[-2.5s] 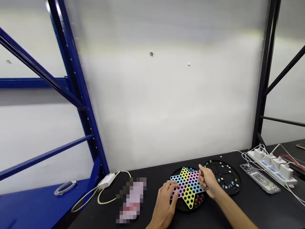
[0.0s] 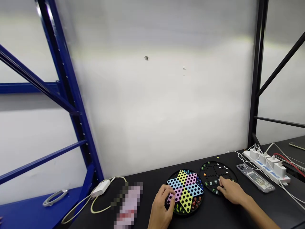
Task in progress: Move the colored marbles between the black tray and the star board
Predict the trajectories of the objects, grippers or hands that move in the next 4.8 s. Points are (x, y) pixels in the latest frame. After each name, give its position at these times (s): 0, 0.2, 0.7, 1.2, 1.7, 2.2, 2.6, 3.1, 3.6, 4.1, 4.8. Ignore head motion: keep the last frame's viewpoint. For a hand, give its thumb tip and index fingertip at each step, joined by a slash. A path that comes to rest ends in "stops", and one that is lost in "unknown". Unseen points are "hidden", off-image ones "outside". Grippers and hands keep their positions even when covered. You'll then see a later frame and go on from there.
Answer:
handful of clear white marbles: (224, 177) (225, 175) hidden hidden hidden (223, 167) hidden hidden hidden hidden (176, 176)
right hand: (219, 185)/(222, 186) (221, 168)/(221, 174) (216, 170)/(220, 180) (212, 181)/(217, 188) (211, 179)/(212, 183) (220, 157)/(220, 163) (180, 158)/(186, 166) (170, 177)/(169, 178) (168, 189)/(169, 174) (170, 179)/(174, 168) (232, 181)/(228, 179)

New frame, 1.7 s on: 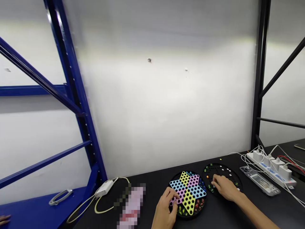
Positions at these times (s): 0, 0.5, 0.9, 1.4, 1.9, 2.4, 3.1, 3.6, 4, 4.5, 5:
handful of clear white marbles: hidden (226, 169) hidden hidden hidden hidden (178, 177) stops
handful of green marbles: hidden hidden hidden hidden (210, 168) (210, 168) (210, 168) (213, 163) (214, 160) (212, 165) hidden
right hand: (213, 181)/(215, 184) (222, 158)/(223, 165) (183, 159)/(188, 167) (172, 178)/(172, 179) (171, 190)/(171, 175) (172, 180)/(176, 169) (235, 183)/(231, 181) (211, 164)/(212, 164) (214, 156)/(211, 159) (210, 159)/(209, 163) (205, 163)/(207, 167)

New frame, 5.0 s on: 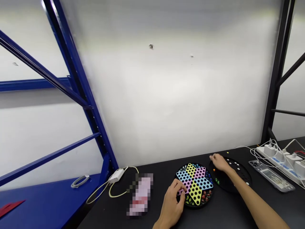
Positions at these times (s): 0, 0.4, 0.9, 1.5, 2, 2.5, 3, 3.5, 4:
left hand: (183, 190)/(186, 194) (184, 189)/(187, 193) (182, 189)/(185, 193) (185, 195)/(189, 196) (217, 227)/(217, 228) (173, 180)/(176, 180) (167, 178)/(170, 178) (175, 187)/(180, 184) (169, 184)/(174, 178)
right hand: (211, 156)/(213, 160) (217, 163)/(220, 170) (215, 179)/(215, 181) (217, 170)/(223, 180) (219, 180)/(224, 190) (186, 159)/(188, 170) (171, 184)/(168, 181) (219, 174)/(216, 172) (205, 171)/(202, 172)

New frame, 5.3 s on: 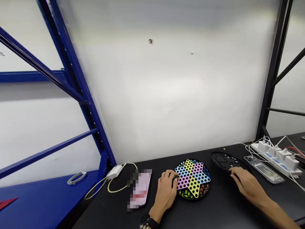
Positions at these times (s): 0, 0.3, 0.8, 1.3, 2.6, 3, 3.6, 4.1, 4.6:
round black tray with printed back: (231, 165) (203, 170) (194, 180) (194, 179) (227, 166) stops
left hand: (176, 178)/(180, 177) (172, 175)/(177, 173) (179, 178)/(178, 168) (183, 179)/(179, 167) (173, 172)/(176, 171) (172, 173)/(173, 169) (172, 173)/(174, 170) (172, 172)/(174, 171) (172, 173)/(175, 172)
right hand: (234, 175)/(232, 174) (218, 151)/(216, 149) (197, 164)/(197, 158) (195, 171)/(195, 160) (216, 171)/(213, 168) (202, 169)/(204, 169) (202, 169)/(203, 169) (203, 169)/(204, 172) (211, 159)/(211, 166)

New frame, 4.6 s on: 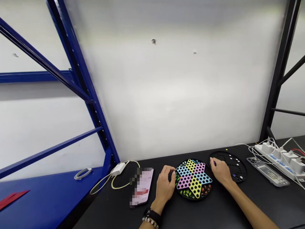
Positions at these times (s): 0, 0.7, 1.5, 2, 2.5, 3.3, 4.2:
right hand: (212, 159)/(212, 167) (216, 162)/(218, 165) (216, 162)/(217, 165) (203, 159)/(194, 170) (219, 156)/(220, 163) (232, 154)/(226, 159) (205, 183)/(206, 178)

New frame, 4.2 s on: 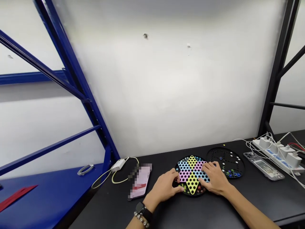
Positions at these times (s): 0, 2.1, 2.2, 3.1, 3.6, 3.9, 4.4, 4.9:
star-shaped checkers board: (193, 174) (184, 172) (185, 171) (186, 166) (190, 169) stops
handful of yellow-green marbles: hidden hidden (207, 169) (224, 170) stops
left hand: (184, 188)/(179, 184) (199, 170)/(200, 167) (195, 173)/(195, 163) (174, 167)/(171, 167) (175, 173)/(177, 172) (177, 172)/(177, 171) (184, 162)/(185, 170) (196, 181)/(191, 167)

